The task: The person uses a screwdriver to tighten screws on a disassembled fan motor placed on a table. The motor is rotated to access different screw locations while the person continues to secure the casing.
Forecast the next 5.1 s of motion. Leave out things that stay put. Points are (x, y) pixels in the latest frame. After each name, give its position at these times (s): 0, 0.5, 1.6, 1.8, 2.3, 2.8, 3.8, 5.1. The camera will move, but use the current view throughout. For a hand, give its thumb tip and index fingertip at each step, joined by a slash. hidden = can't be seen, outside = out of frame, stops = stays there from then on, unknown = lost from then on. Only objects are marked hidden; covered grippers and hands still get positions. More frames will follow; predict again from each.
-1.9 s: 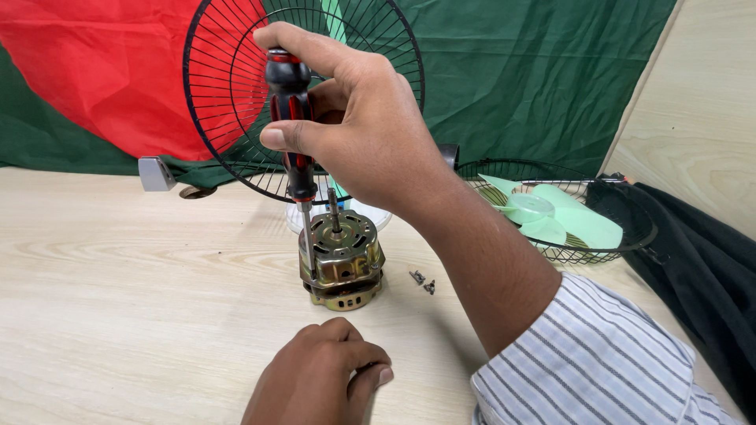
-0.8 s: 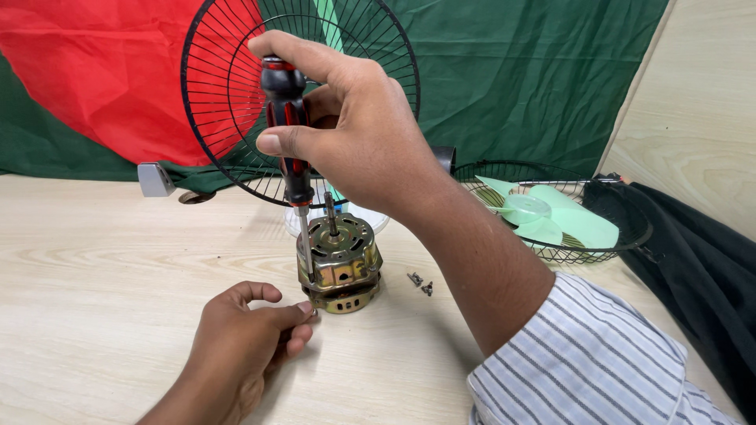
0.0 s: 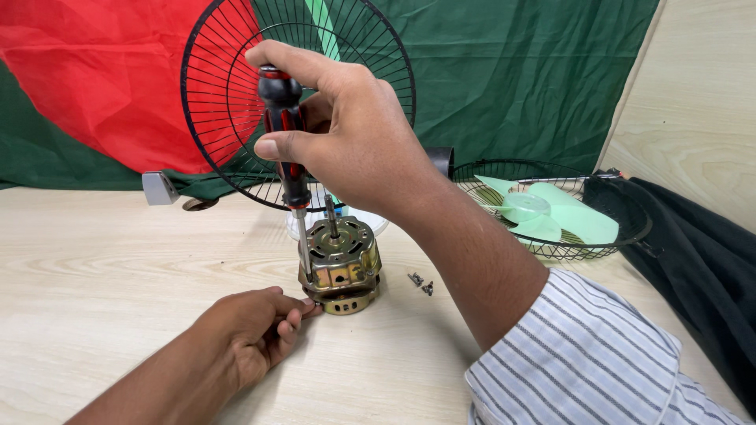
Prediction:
red and black screwdriver: (292, 175) (283, 179) stops
left hand: (298, 306)/(287, 299) (310, 303)/(314, 307) (316, 304)/(321, 311) (314, 304)/(319, 311) (316, 307)/(317, 311) (316, 306)/(316, 309) (320, 311)/(297, 302) (300, 305)/(294, 302)
right hand: (260, 153)/(254, 52) (249, 123)/(219, 53) (228, 129)/(213, 76) (248, 110)/(214, 64) (245, 109)/(215, 71) (231, 104)/(217, 65) (249, 118)/(213, 79) (227, 141)/(215, 91)

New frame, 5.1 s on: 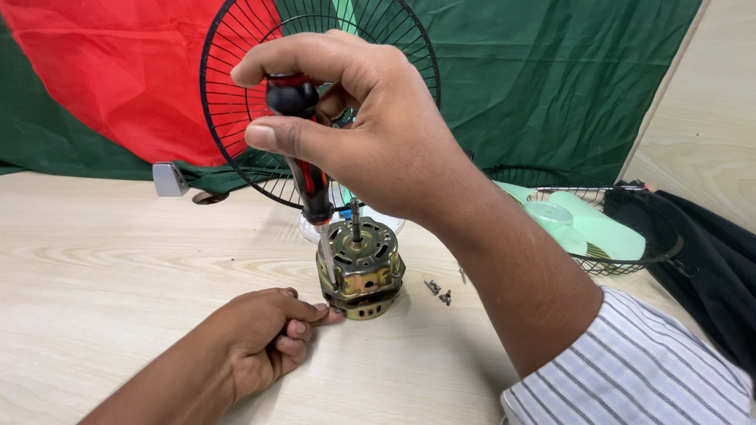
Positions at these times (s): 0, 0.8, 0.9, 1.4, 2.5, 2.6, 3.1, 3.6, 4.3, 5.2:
red and black screwdriver: (312, 185) (305, 184) (304, 183) (316, 179) (313, 188) (317, 186) (325, 176) (319, 170) (315, 168) (322, 169)
left hand: (317, 309)/(310, 306) (289, 300)/(285, 306) (288, 297)/(282, 306) (282, 295)/(309, 310) (287, 297)/(282, 306) (288, 298)/(285, 309) (282, 312)/(309, 319) (291, 313)/(309, 320) (286, 313)/(297, 325) (292, 309)/(327, 325)
right hand: (260, 138)/(250, 85) (267, 127)/(247, 75) (265, 130)/(247, 76) (299, 120)/(270, 63) (268, 141)/(259, 83) (276, 125)/(267, 78) (312, 116)/(303, 92) (308, 114)/(302, 98) (285, 134)/(285, 109) (308, 120)/(307, 102)

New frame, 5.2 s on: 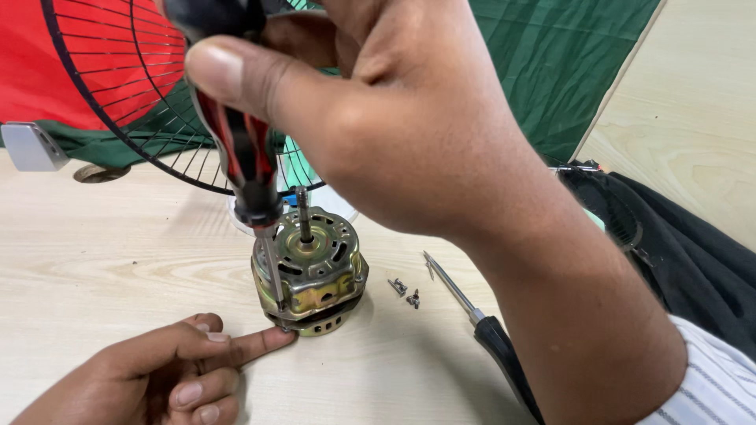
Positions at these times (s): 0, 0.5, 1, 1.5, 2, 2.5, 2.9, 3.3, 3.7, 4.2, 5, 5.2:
red and black screwdriver: (248, 165) (240, 179) (241, 174) (254, 173) (248, 171) (265, 165) (252, 182) (257, 185) (251, 182) (243, 185) (255, 178) (247, 184)
left hand: (218, 334)/(267, 346) (229, 340)/(272, 347) (224, 331)/(265, 343) (220, 334)/(260, 347) (220, 324)/(256, 342) (212, 317)/(255, 341) (210, 318)/(251, 343) (214, 319)/(252, 348) (216, 317)/(258, 347) (221, 317)/(255, 341) stops
right hand: (220, 83)/(216, 51) (174, 123)/(220, 94) (134, 138)/(177, 116) (210, 115)/(241, 107) (208, 108)/(237, 109) (208, 93)/(234, 106) (199, 94)/(222, 113) (184, 82)/(207, 110) (172, 85)/(190, 123) (194, 102)/(181, 88) (164, 88)/(239, 115) (192, 90)/(226, 106)

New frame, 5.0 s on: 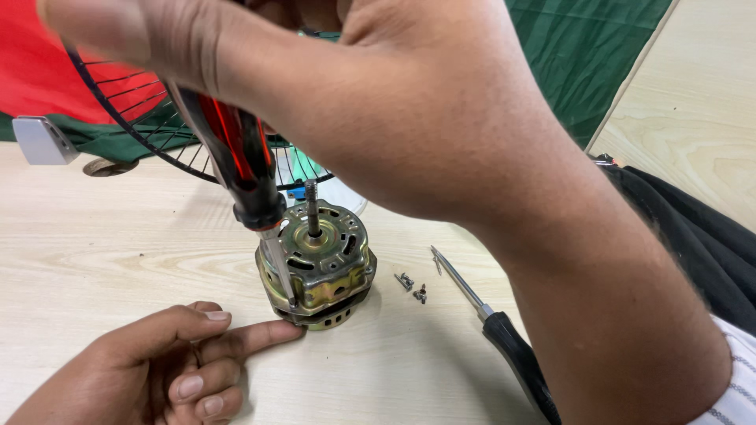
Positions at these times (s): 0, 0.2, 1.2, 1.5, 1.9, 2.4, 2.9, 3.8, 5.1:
red and black screwdriver: (243, 163) (235, 169) (207, 161) (194, 180) (167, 177) (204, 165) (191, 176) (197, 176) (210, 183)
left hand: (223, 313)/(262, 337) (222, 312)/(262, 337) (219, 315)/(214, 340) (226, 314)/(223, 331) (223, 315)/(220, 328) (215, 316)/(218, 321) (218, 314)/(228, 319) (217, 305)/(230, 312) (216, 300)/(237, 310)
right hand: (136, 61)/(225, 93) (166, 62)/(209, 83) (146, 57)/outside (58, 101)/outside (91, 91)/outside (136, 108)/outside (111, 80)/outside (102, 68)/outside (93, 88)/outside

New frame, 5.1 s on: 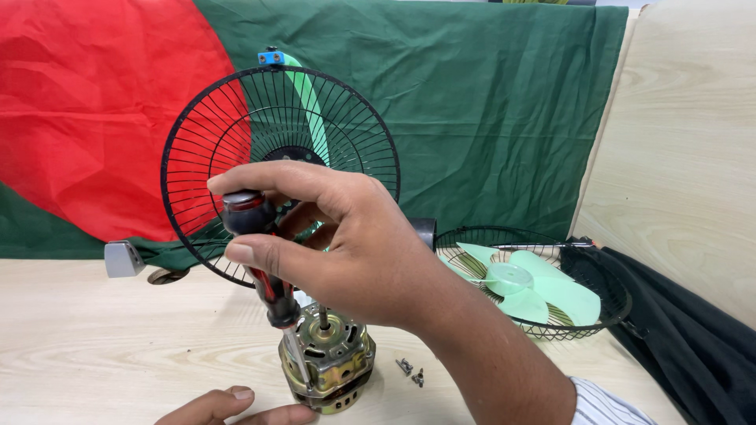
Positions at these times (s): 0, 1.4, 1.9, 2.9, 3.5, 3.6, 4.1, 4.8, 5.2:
left hand: (249, 382)/(265, 391) (235, 389)/(243, 407) (233, 389)/(256, 407) (225, 386)/(238, 398) stops
right hand: (234, 257)/(217, 195) (241, 246)/(227, 197) (229, 247)/(219, 194) (235, 241)/(203, 202) (252, 234)/(224, 193) (239, 243)/(217, 195) (229, 263)/(205, 203) (220, 263)/(204, 199) (220, 261)/(212, 195)

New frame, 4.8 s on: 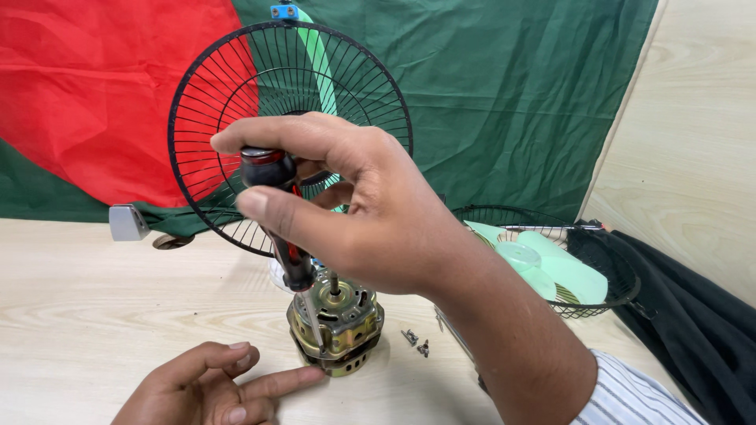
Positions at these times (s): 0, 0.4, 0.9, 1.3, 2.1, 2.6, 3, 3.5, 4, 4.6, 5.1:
red and black screwdriver: (293, 256) (295, 251) (302, 256) (311, 251) (359, 244) (443, 248) (466, 254) (466, 255) (463, 254) (474, 240) (470, 244)
brass-colored fan motor: (335, 322) (335, 322) (335, 322) (335, 322) (335, 322) (354, 314) (357, 314) (362, 312) (359, 309) stops
left hand: (236, 349)/(248, 360) (235, 348)/(249, 359) (236, 347)/(253, 363) (231, 351)/(250, 366) (296, 376)/(267, 275) (364, 358)/(320, 285) (366, 354)/(322, 286) (359, 342)/(319, 273) (372, 348)/(327, 282) (368, 352)/(328, 279) (367, 353)/(326, 278)
right hand: (238, 215)/(221, 147) (238, 214)/(230, 143) (243, 223)/(231, 162) (259, 222)/(249, 152) (345, 230)/(361, 156) (477, 204)/(483, 192) (511, 219)/(509, 231) (508, 220)/(505, 230) (505, 218)/(503, 230) (513, 203)/(517, 201) (484, 217)/(518, 172)

